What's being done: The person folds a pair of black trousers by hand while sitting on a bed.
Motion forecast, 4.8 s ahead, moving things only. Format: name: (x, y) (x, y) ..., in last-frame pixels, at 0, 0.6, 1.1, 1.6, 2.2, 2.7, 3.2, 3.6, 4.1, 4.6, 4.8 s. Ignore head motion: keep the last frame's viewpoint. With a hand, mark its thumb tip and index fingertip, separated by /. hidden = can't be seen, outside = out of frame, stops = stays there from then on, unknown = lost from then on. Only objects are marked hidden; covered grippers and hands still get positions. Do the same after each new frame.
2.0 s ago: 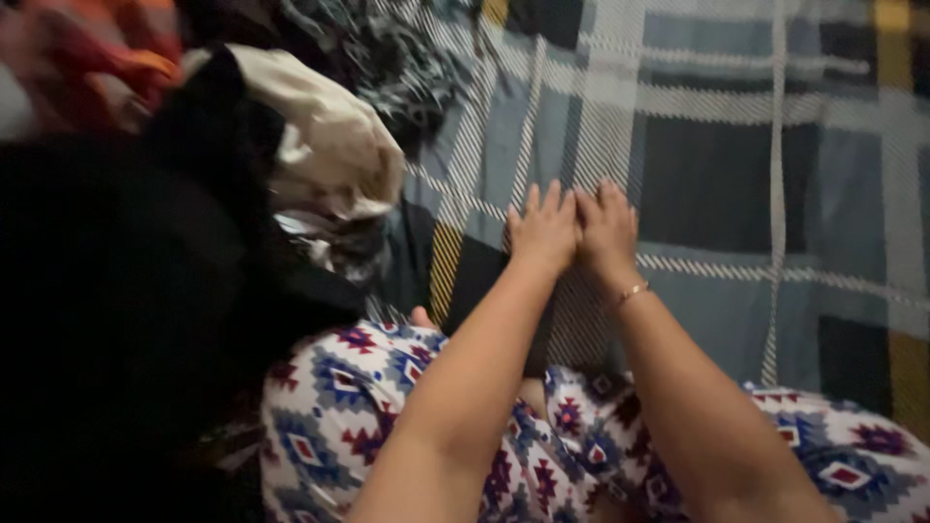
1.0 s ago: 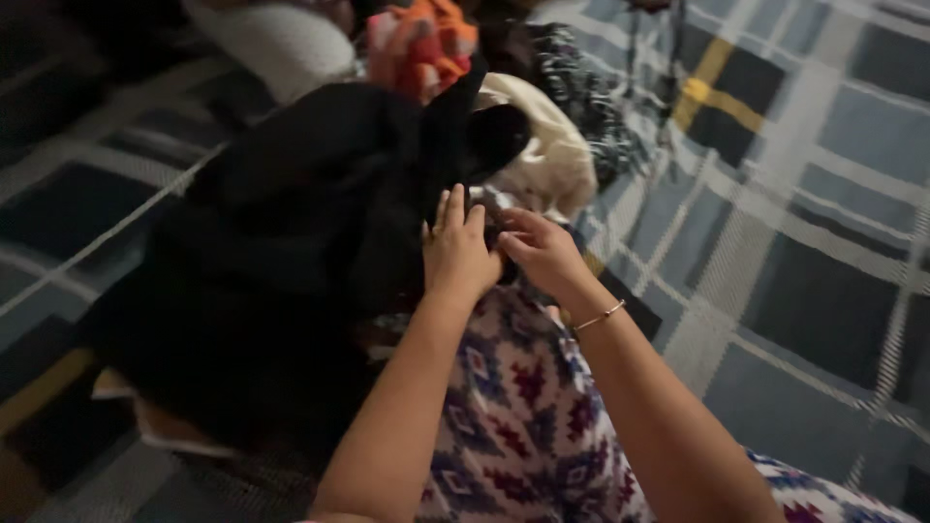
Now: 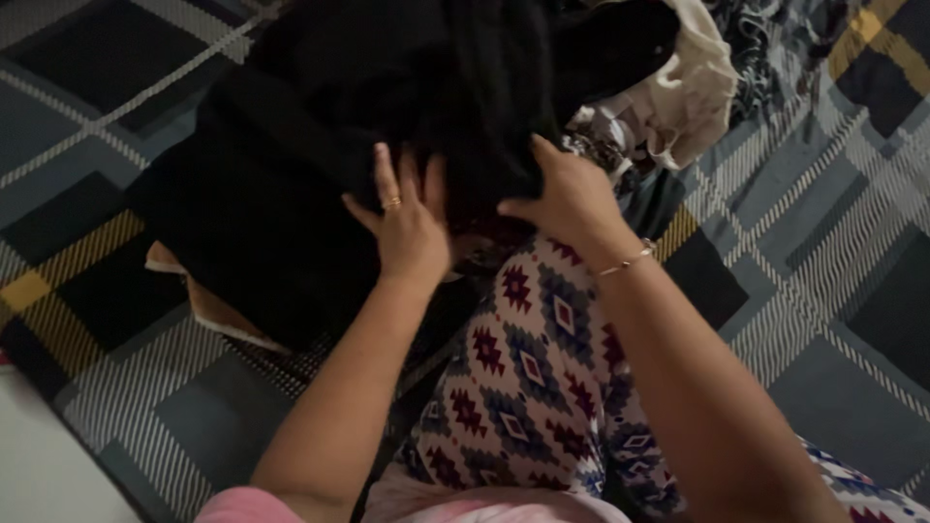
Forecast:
black trousers: (371, 145) (426, 134) (604, 200) (738, 304) outside outside outside outside outside outside outside
left hand: (482, 243)/(431, 147) (547, 141)/(541, 63) (820, 248)/(843, 186) outside (853, 153)/(855, 126) outside outside/(929, 325) (845, 506)/outside (846, 433)/(869, 400) (810, 376)/(822, 350) (800, 359)/(810, 336)
right hand: (502, 219)/(540, 127) (799, 85)/(759, 59) (692, 228)/(707, 201) (768, 275)/(788, 244) (841, 329)/(865, 292) outside outside outside outside outside outside

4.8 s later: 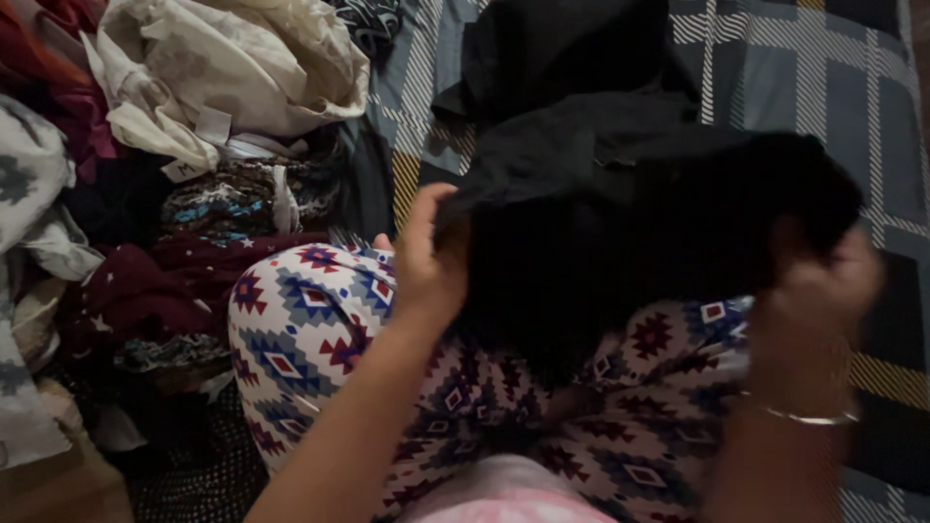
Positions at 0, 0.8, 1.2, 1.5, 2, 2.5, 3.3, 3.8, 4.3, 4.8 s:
black trousers: (610, 189) (565, 220) (557, 229) (555, 239) (555, 205) (554, 203) (537, 213) (558, 216) (524, 214) (525, 225)
left hand: (465, 214)/(462, 190) (490, 354)/(495, 318) (507, 421)/(529, 374) (469, 247)/(457, 254) (513, 127)/(478, 129) (523, 115)/(519, 121) (458, 60)/(442, 28) (485, 34)/(470, 7) (470, 59)/(445, 26) (416, 150)/(364, 110)
right hand: (793, 235)/(810, 209) (630, 343)/(608, 314) (649, 375)/(634, 344) (625, 275)/(624, 238) (596, 99)/(649, 68) (579, 58)/(586, 62) (582, 37)/(590, 46) (614, 50)/(620, 58) (599, 100)/(631, 72) (563, 177)/(600, 128)

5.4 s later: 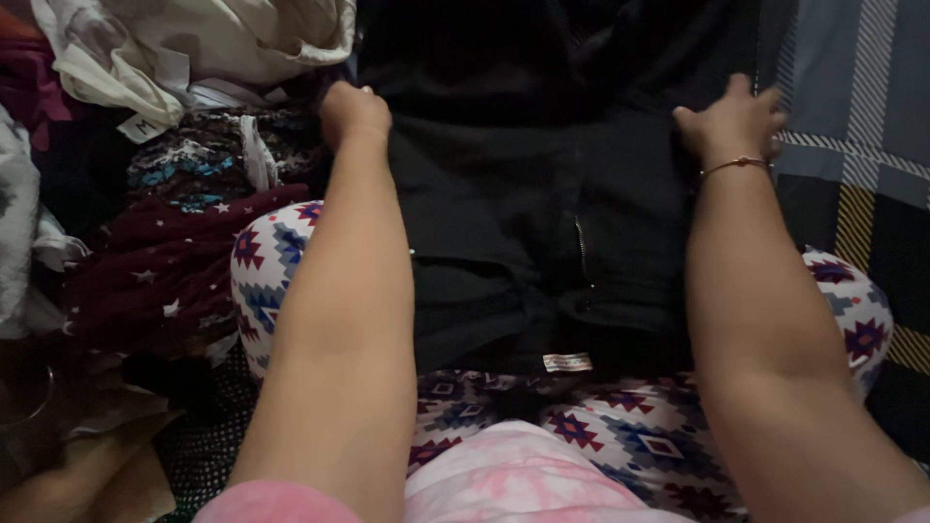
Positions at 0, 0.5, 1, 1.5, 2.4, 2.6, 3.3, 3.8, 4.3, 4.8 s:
black trousers: (552, 174) (552, 174) (579, 153) (598, 164) (579, 179) (579, 179) (569, 184) (559, 201) (501, 180) (485, 153)
left hand: (365, 85)/(357, 95) (464, 102)/(453, 77) (491, 166)/(486, 149) (537, 121)/(534, 92) (489, 103)/(435, 63) (573, 115)/(564, 52) (427, 106)/(368, 58) (409, 200)/(405, 197) (425, 110)/(423, 156) (468, 185)/(432, 164)
right hand: (683, 114)/(733, 82) (606, 118)/(619, 96) (538, 341)/(489, 232) (491, 409)/(498, 404) (612, 117)/(644, 74) (564, 125)/(591, 63) (700, 141)/(759, 114) (721, 280)/(750, 184) (418, 365)/(387, 359) (473, 211)/(461, 170)

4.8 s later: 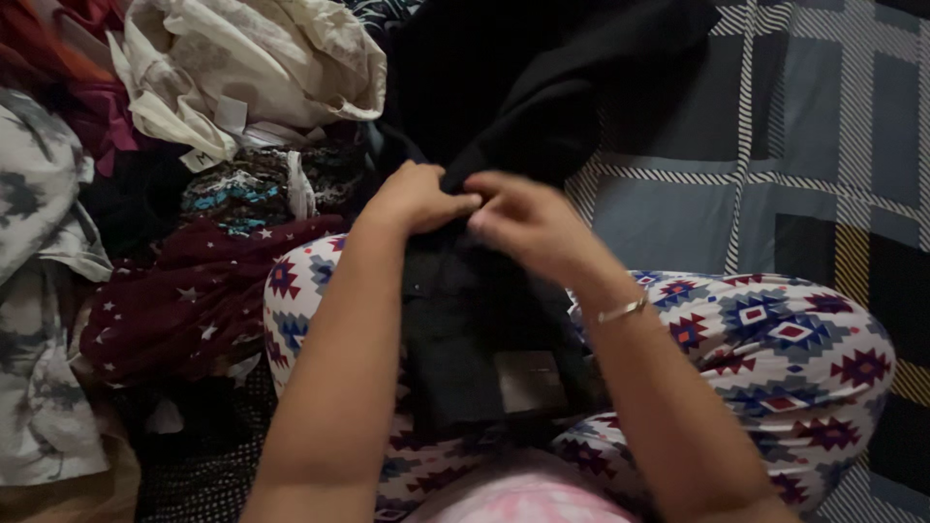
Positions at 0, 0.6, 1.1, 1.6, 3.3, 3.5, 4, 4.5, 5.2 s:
black trousers: (494, 167) (487, 178) (497, 173) (488, 173) (824, 80) (581, 98) (553, 100) (539, 80) (619, 108)
left hand: (474, 206)/(441, 186) (465, 184)/(460, 176) (469, 204)/(478, 204) (467, 239)/(471, 242) (391, 99)/(398, 98) (381, 135)/(387, 140) (336, 137)/(328, 121) (320, 137)/(299, 113) (397, 149)/(377, 123)
right hand: (479, 224)/(469, 188) (510, 133)/(513, 82) (603, 50)/(594, 32) (584, 17)/(553, 0) (873, 31)/(874, 7) (682, 163)/(668, 159) (718, 168)/(726, 172) (873, 66)/(868, 22) outside

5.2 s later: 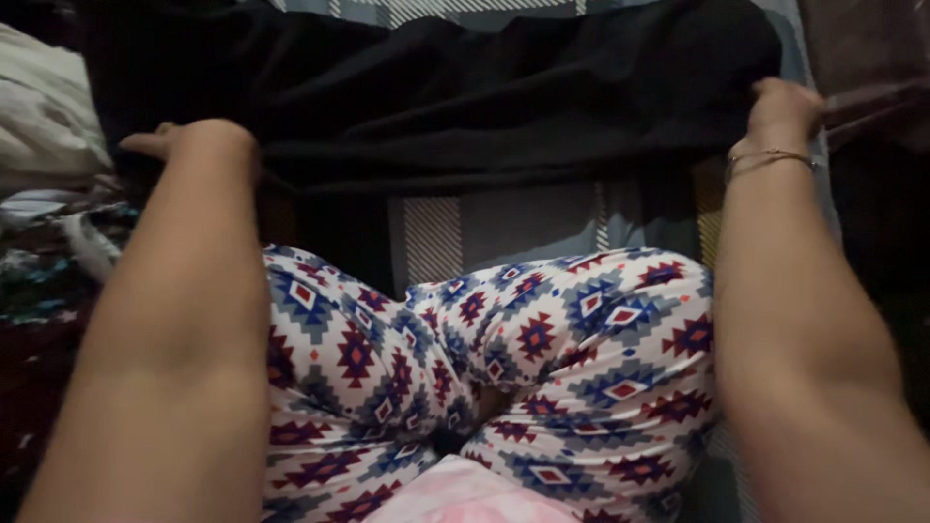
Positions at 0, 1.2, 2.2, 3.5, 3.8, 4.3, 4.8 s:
black trousers: (436, 102) (495, 130) (455, 128) (465, 107) stops
left hand: (228, 177)/(201, 150) (444, 205)/(430, 175) (498, 99)/(508, 73) (546, 65)/(551, 23) (547, 139)/(537, 82) (580, 163)/(545, 99) (581, 165)/(543, 87)
right hand: (729, 89)/(728, 91) (826, 77)/(849, 64) (811, 141)/(852, 129) (683, 76)/(724, 12) (705, 127)/(753, 85) (612, 144)/(635, 90) (633, 107)/(669, 54)

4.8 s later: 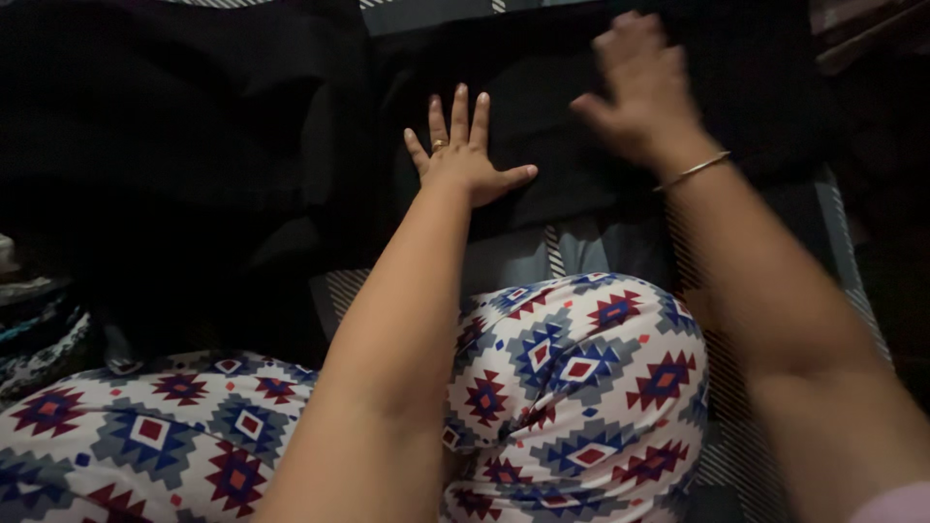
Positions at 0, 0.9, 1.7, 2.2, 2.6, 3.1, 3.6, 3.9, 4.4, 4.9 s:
black trousers: (385, 131) (385, 131) (385, 131) (385, 131) (385, 131) (396, 146) (391, 145) (394, 144) (389, 145) (371, 142)
cream garment: (9, 256) (9, 256) (9, 256) (9, 256) (9, 256) (9, 256) outside outside outside outside
left hand: (533, 176)/(478, 97) (535, 172)/(487, 77) (534, 164)/(491, 69) (531, 158)/(492, 68) (250, 153)/(231, 167) (158, 306)/(100, 273) (58, 264)/(2, 245) (89, 246)/(73, 259) (44, 207)/(17, 225) (243, 220)/(198, 189)
right hand: (579, 102)/(609, 37) (526, 104)/(541, 40) unknown

